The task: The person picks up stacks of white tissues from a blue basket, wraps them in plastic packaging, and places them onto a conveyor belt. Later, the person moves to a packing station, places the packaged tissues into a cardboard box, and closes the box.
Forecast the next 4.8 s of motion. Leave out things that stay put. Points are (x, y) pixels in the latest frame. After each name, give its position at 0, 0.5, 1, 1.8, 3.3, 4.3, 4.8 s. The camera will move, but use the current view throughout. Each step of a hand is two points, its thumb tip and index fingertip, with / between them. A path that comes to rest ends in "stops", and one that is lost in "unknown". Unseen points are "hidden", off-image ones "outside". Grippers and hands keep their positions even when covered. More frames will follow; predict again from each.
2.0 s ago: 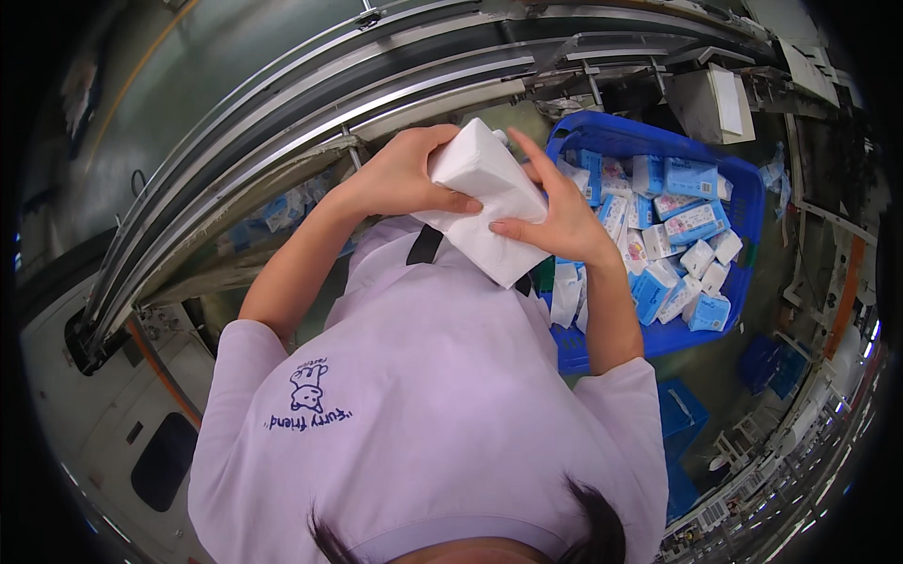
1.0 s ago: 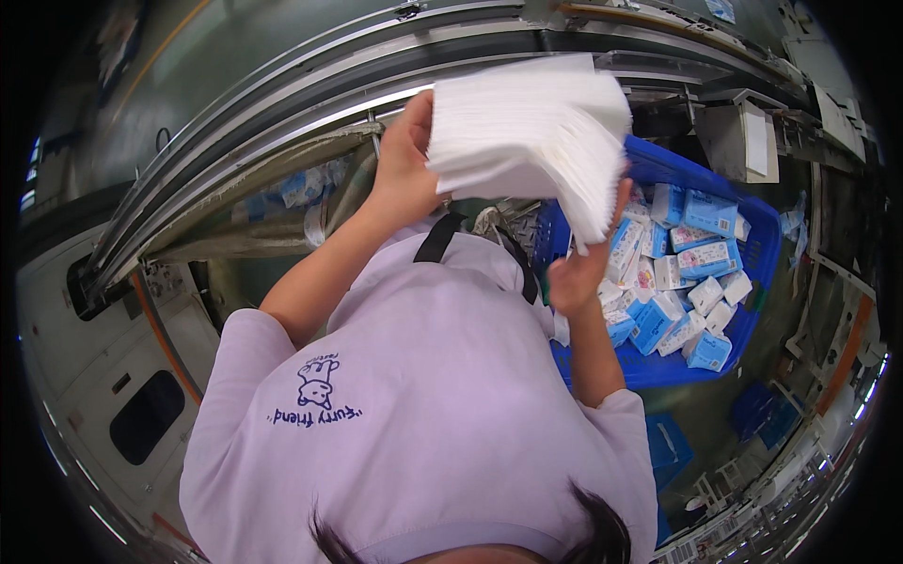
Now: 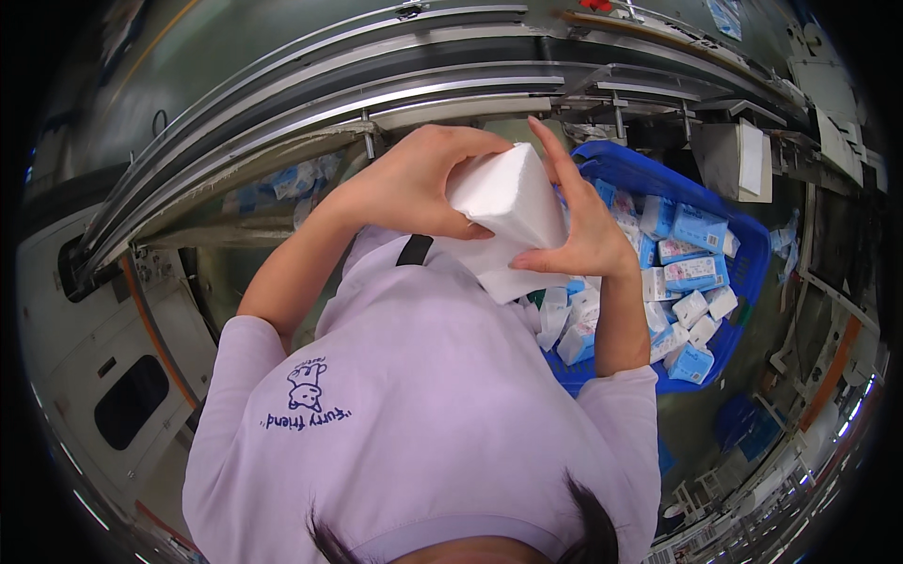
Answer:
thick white tissue stack: (508, 214) (495, 186) (446, 183) (474, 161) (398, 19) hidden hidden
pack of white tissues: (613, 257) (613, 257) (613, 257) hidden (620, 256) (606, 236) (507, 192)
left hand: (478, 231)/(512, 158) (486, 193)/(488, 160) (440, 192)/(441, 164) (466, 193)/(431, 140) (353, 17)/(370, 30) (596, 260)/(585, 145) (452, 161)/(502, 108)
right hand: (513, 257)/(536, 125) (666, 148)/(667, 135) (748, 176)/(755, 177) (515, 195)/(525, 172) (601, 268)/(613, 266) (531, 277)/(619, 276) (478, 242)/(534, 232)

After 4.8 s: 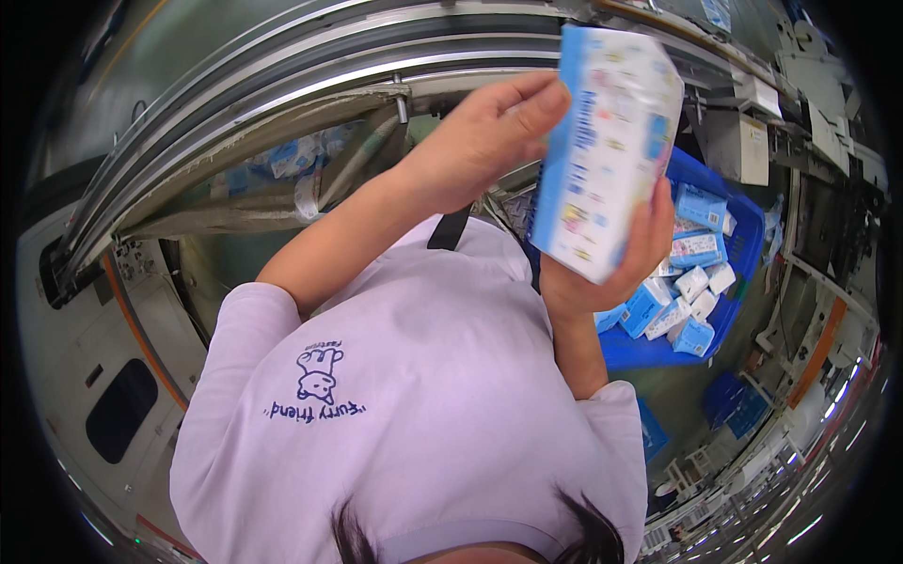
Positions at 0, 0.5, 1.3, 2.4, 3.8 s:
pack of white tissues: (607, 152) (531, 144) (490, 149) (507, 113) hidden
blue printed plastic wrapper: hidden hidden (588, 89) (270, 176) hidden
left hand: (574, 113)/(579, 76) (543, 150)/(513, 62) (488, 165)/(480, 80) (293, 186)/(291, 193) (561, 124)/(562, 91)
right hand: (552, 204)/(623, 193) (560, 147)/(592, 126) (564, 73)/(553, 61) (564, 90)/(526, 77) (634, 283)/(655, 259)

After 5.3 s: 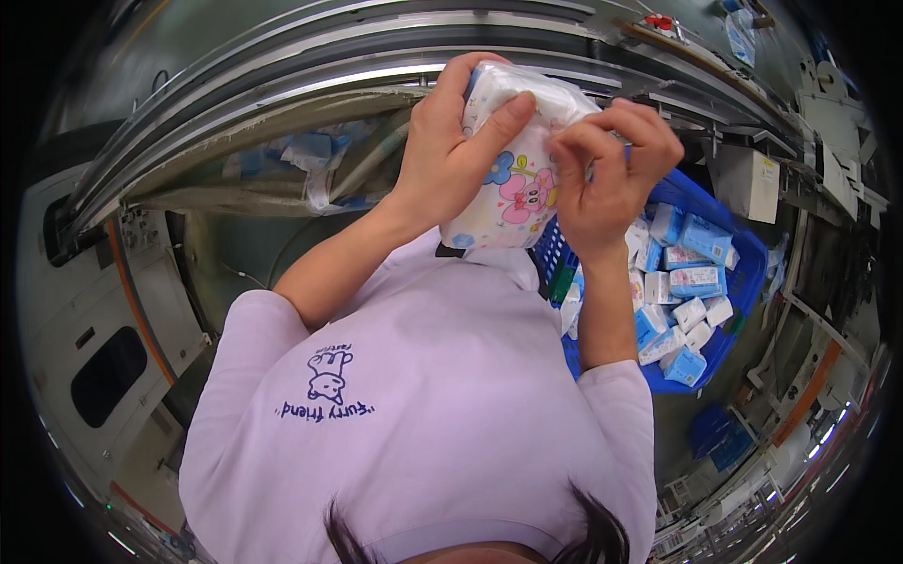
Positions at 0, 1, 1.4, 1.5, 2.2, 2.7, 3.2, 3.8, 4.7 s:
pack of white tissues: (522, 155) (525, 145) (541, 141) (553, 132) (581, 146) (627, 200) (473, 444) hidden hidden
pack of white tissues: hidden hidden hidden hidden hidden hidden (616, 373) (611, 306) (494, 190)
left hand: (525, 97)/(501, 69) (506, 172)/(525, 116) (536, 160)/(543, 86) (530, 114)/(538, 89) (307, 161)/(303, 158) (594, 223)/(591, 142) (580, 323)/(596, 319) (550, 193)/(559, 181) (521, 170)/(499, 100)
right hand: (541, 141)/(560, 139) (559, 99)/(556, 104) (528, 183)/(585, 126) (511, 170)/(583, 120) (624, 138)/(585, 107) (639, 237)/(663, 215) (456, 459)/(466, 450) (568, 313)/(604, 302) (531, 169)/(556, 146)

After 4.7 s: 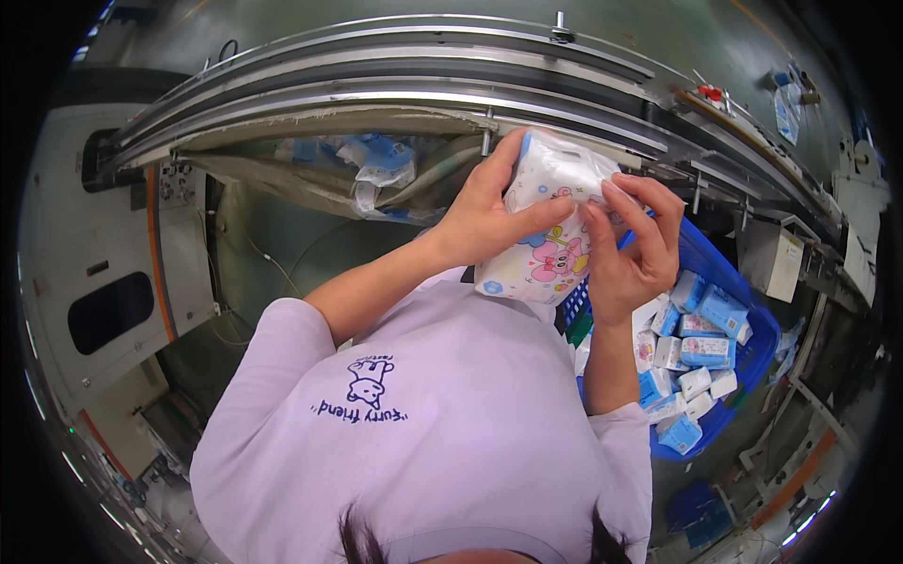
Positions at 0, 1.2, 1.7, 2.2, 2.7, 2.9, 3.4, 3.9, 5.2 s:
pack of white tissues: (547, 219) (413, 140) (398, 127) (414, 149) (404, 161) (378, 130) (437, 203) (447, 142) hidden
blue printed plastic wrapper: hidden hidden hidden hidden hidden hidden hidden (469, 105) (328, 171)
left hand: (569, 208)/(559, 143) (411, 112)/(392, 89) (366, 91)/(374, 90) (434, 121)/(412, 96) (421, 116)/(413, 110) (394, 99)/(377, 95) (440, 162)/(458, 135) (439, 130)/(451, 126) (326, 345)/(327, 347)
right hand: (577, 210)/(603, 193) (477, 172)/(483, 156) (461, 196)/(459, 188) (458, 127)/(470, 105) (480, 202)/(487, 183) (479, 230)/(483, 203) (478, 118)/(478, 114) (461, 172)/(487, 120) (636, 203)/(633, 195)

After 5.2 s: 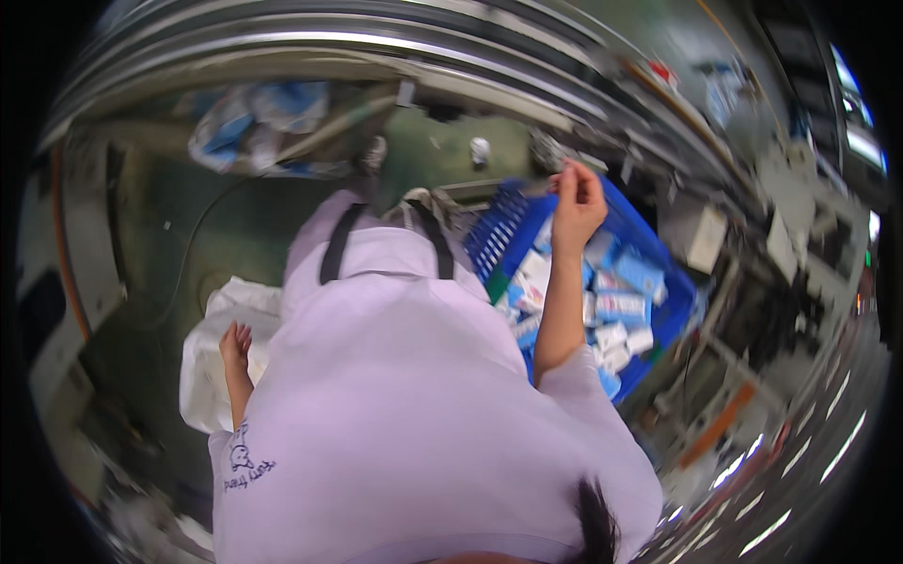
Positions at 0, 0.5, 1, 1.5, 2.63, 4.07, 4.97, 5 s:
pack of white tissues: hidden (518, 262) (585, 293) (531, 182) (467, 61) (462, 144) (231, 396) (234, 413)
blue printed plastic wrapper: hidden hidden hidden hidden hidden (202, 136) (230, 124) (230, 124)
left hand: (228, 322)/(230, 322) (317, 169)/(325, 143) (448, 234)/(455, 204) (527, 186)/(527, 133) (492, 135)/(407, 26) (196, 131)/(193, 127) (232, 386)/(241, 390) (239, 401)/(249, 410)
right hand: (568, 176)/(566, 167) (501, 261)/(530, 267) (558, 302)/(600, 308) (540, 248)/(603, 185) (478, 112)/(551, 44) (439, 193)/(553, 115) (443, 137)/(432, 112) (462, 129)/(453, 105)

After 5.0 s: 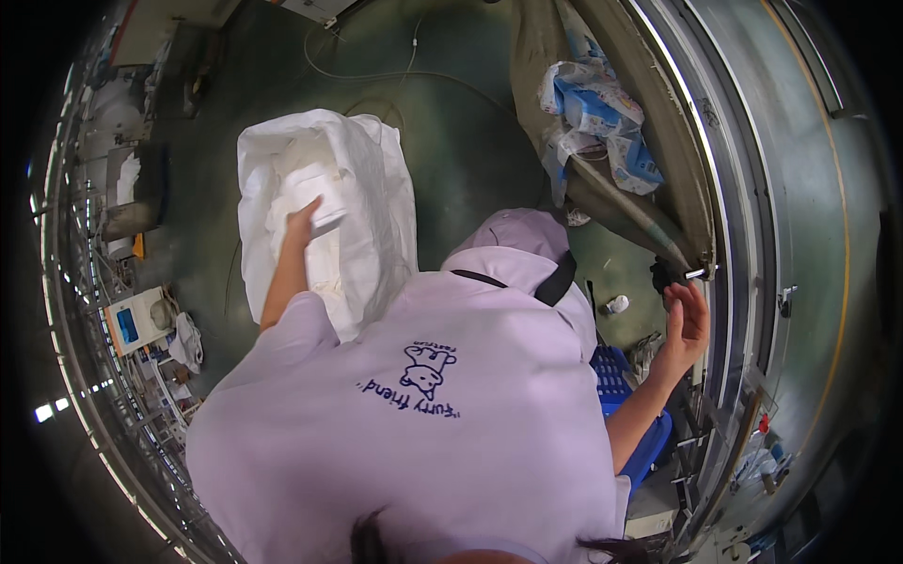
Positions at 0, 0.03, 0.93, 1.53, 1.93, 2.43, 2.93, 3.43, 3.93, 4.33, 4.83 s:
pack of white tissues: (313, 197) (294, 206) hidden hidden hidden hidden hidden hidden hidden hidden hidden
pack of white tissues: hidden hidden (541, 382) (670, 394) (699, 371) (752, 324) (701, 331) (709, 335) (723, 329) (691, 250) (252, 175)
blue printed plastic wrapper: hidden hidden hidden hidden hidden hidden hidden (730, 334) (558, 40) (609, 92) (609, 92)
left hand: (325, 196)/(322, 204) (311, 207)/(303, 219) (625, 265)/(640, 257) (686, 418)/(729, 374) (725, 386)/(758, 347) (740, 364)/(786, 297) (681, 349)/(740, 329) (731, 276)/(717, 301) (546, 37)/(550, 45) (680, 170)/(690, 152) (278, 174)/(251, 197)
right hand: (681, 307)/(693, 288) (691, 316)/(703, 300) (526, 385)/(538, 394) (642, 424)/(662, 437) (711, 391)/(721, 405) (748, 353)/(781, 367) (714, 352)/(730, 337) (696, 333)/(740, 341) (714, 339)/(756, 348) (689, 267)/(739, 268) (740, 125)/(726, 134)

